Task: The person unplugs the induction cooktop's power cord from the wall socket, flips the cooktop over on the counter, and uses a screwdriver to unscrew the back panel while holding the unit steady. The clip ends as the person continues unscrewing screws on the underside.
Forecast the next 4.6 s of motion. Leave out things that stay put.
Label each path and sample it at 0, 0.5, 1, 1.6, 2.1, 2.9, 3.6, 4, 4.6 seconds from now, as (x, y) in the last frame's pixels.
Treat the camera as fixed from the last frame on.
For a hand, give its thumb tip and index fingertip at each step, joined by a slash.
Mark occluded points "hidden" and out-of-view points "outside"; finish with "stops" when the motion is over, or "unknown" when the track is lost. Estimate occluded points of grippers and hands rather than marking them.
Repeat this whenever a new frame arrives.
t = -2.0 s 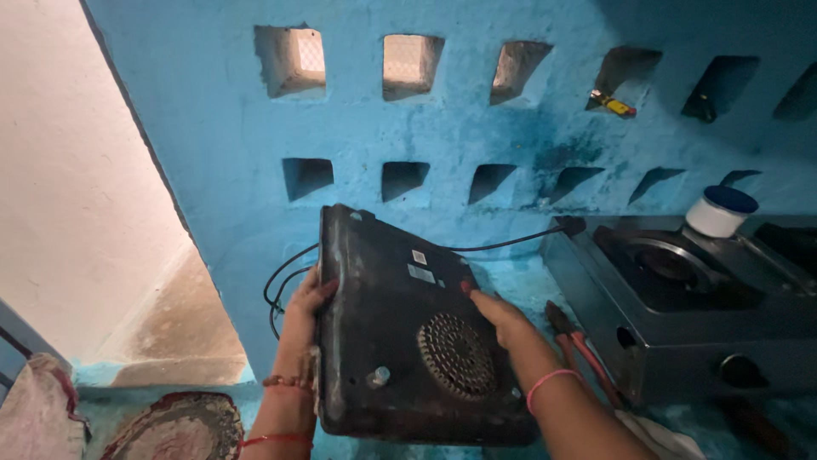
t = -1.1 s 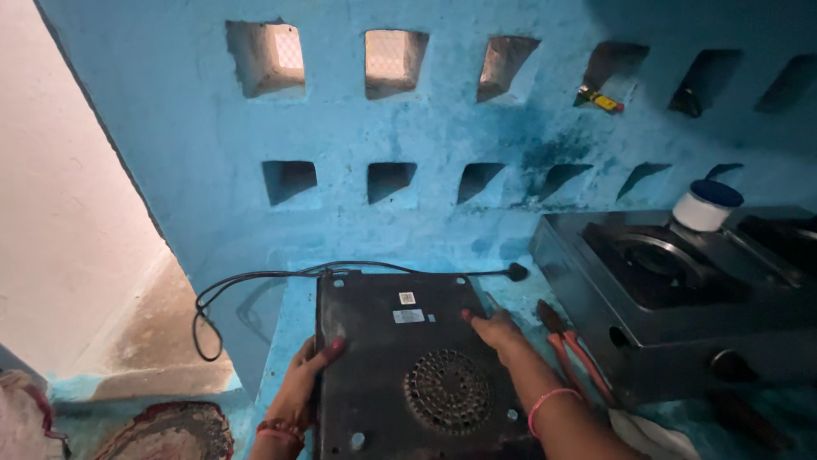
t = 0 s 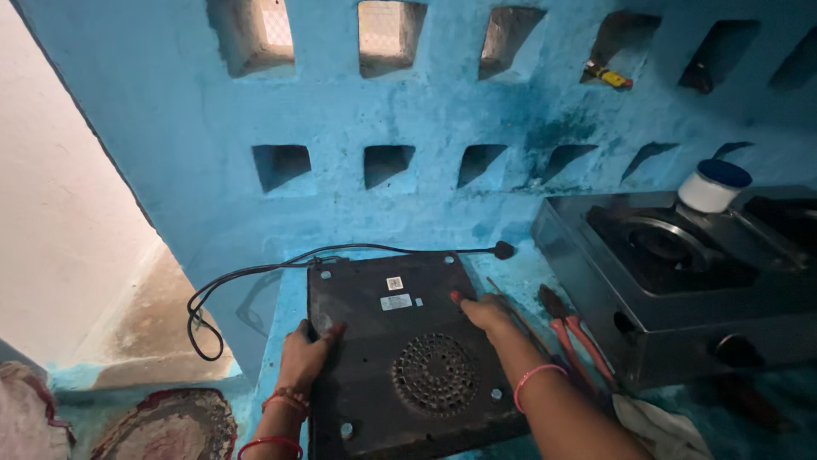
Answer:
black induction cooktop with cord: (403, 351) (401, 342) (403, 333) (399, 328) (395, 329) (398, 323) (400, 324) (401, 326) (396, 331)
left hand: (343, 323)/(317, 323) (343, 303)/(316, 308) (347, 291)/(320, 293) (419, 346)/(397, 294) (477, 393)/(493, 359) (488, 414)/(512, 342) (497, 417)/(513, 343) (495, 420)/(509, 352) (495, 407)/(508, 362)
right hand: (452, 296)/(477, 302) (451, 290)/(473, 297) (452, 283)/(480, 285) (483, 312)/(488, 334) (487, 283)/(502, 310) (488, 408)/(484, 371) (521, 377)/(526, 358) (527, 374)/(535, 364) (470, 414)/(481, 412)

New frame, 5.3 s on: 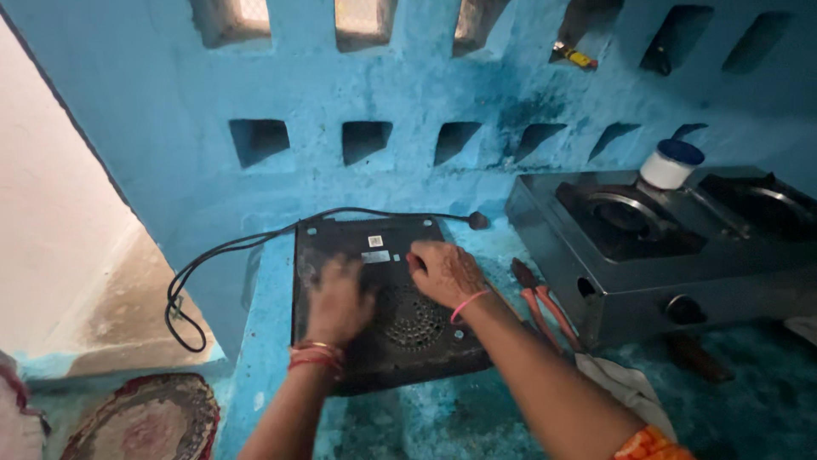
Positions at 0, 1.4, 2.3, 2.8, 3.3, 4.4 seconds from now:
black induction cooktop with cord: (380, 296) (385, 303) (385, 294) (389, 290) (391, 288) (390, 279)
left hand: (375, 292)/(358, 255) (238, 271)/(282, 292) (314, 343)/(323, 299) (335, 329)/(339, 301) (343, 314)/(346, 294) (320, 254)/(324, 245)
right hand: (410, 258)/(419, 259) (282, 320)/(290, 306) (284, 313)/(299, 298) (281, 313)/(300, 299) (299, 296)/(288, 301) (296, 287)/(282, 287)

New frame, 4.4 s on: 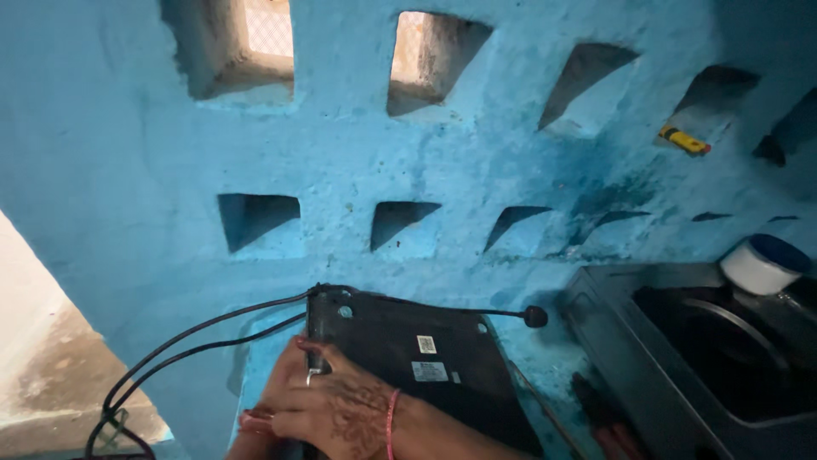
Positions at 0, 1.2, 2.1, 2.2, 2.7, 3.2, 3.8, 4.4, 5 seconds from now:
black induction cooktop with cord: (419, 402) (415, 418) (416, 426) (416, 426) (417, 429) (415, 438) (411, 435) (413, 444) (412, 446)
left hand: (323, 352)/(328, 336) (295, 334)/(296, 317) (301, 314)/(305, 314) (303, 314)/(301, 319) (387, 316)/(373, 327) (411, 321)/(396, 315) (403, 319)/(384, 316) (427, 326)/(386, 314) (404, 317)/(388, 330)
right hand: (294, 434)/(273, 429) outside/(293, 453) (319, 427)/(314, 399) (335, 391)/(333, 374) (389, 334)/(396, 322) (425, 326)/(429, 323) (464, 321)/(454, 316) (457, 311)/(452, 304) (429, 323)/(432, 317)

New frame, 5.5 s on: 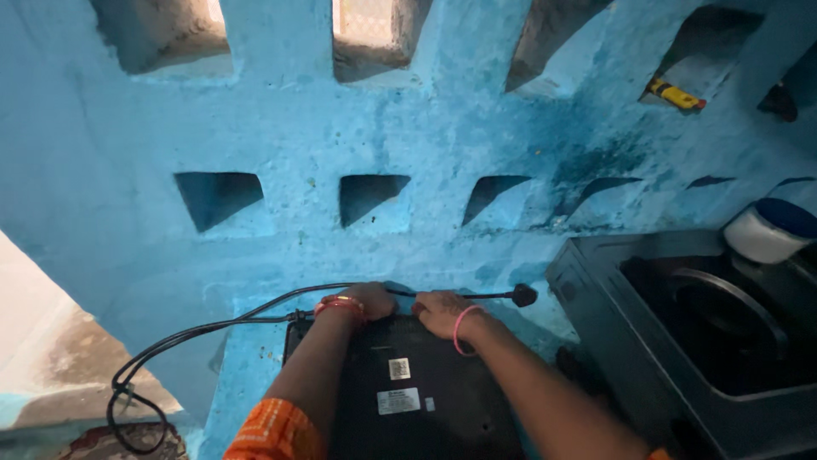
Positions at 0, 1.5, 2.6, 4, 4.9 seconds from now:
black induction cooktop with cord: (401, 417) (402, 417) (409, 434) (402, 419) (392, 430)
left hand: (395, 301)/(385, 310) (395, 304)/(372, 318) (364, 326)/(341, 289) (387, 374)/(351, 327) outside/(509, 433)
right hand: (414, 310)/(415, 309) (417, 312)/(429, 308) (461, 309)/(481, 295) (487, 359)/(487, 351) (533, 432)/(529, 427)

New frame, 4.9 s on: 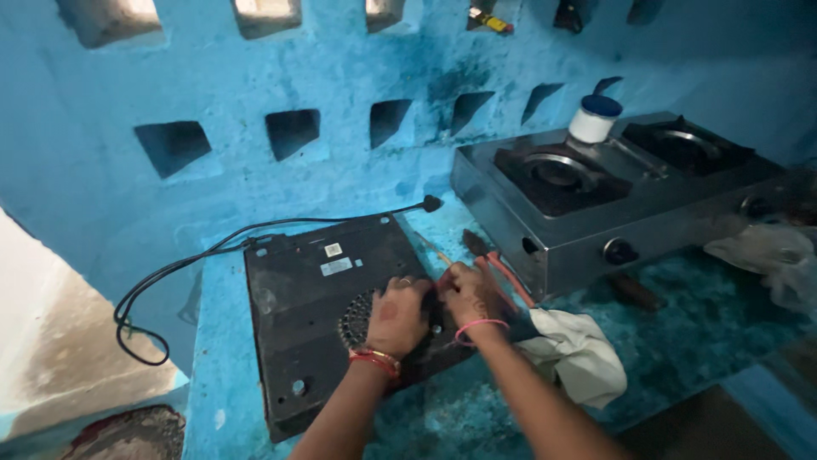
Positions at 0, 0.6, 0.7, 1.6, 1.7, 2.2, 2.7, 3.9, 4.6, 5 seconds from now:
small yellow-handled screwdriver: (487, 307) (487, 307) (487, 307) (487, 307) (487, 307) hidden hidden (363, 283) (285, 346) (284, 351)
left hand: (424, 314)/(428, 288) (491, 293)/(498, 258) (501, 298)/(509, 270) (469, 318)/(471, 293) (462, 321)/(465, 296) (463, 321)/(465, 290) (460, 326)/(468, 285) (268, 309)/(269, 274) (280, 309)/(255, 289) (279, 313)/(259, 296)
right hand: (444, 283)/(441, 280) (546, 262)/(549, 253) (571, 271)/(576, 268) (590, 292)/(595, 291) (581, 300)/(591, 293) (477, 324)/(475, 289) (477, 315)/(479, 283) (358, 281)/(356, 275) (292, 350)/(287, 337) (299, 355)/(289, 342)

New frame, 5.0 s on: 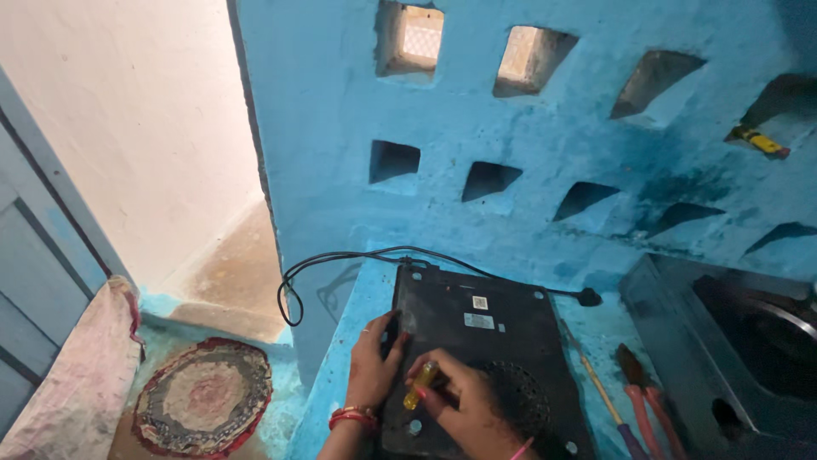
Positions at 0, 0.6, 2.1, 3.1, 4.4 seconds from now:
small yellow-handled screwdriver: (419, 387) (414, 395) (416, 400) (411, 402) (414, 387)
left hand: (404, 336)/(394, 311) (405, 337)/(395, 311) (399, 362)/(397, 333) (406, 388)/(400, 348) (425, 398)/(425, 370)
right hand: (418, 392)/(414, 374) (413, 404)/(409, 385) (415, 410)/(413, 388) (394, 418)/(394, 403) (428, 391)/(421, 376)

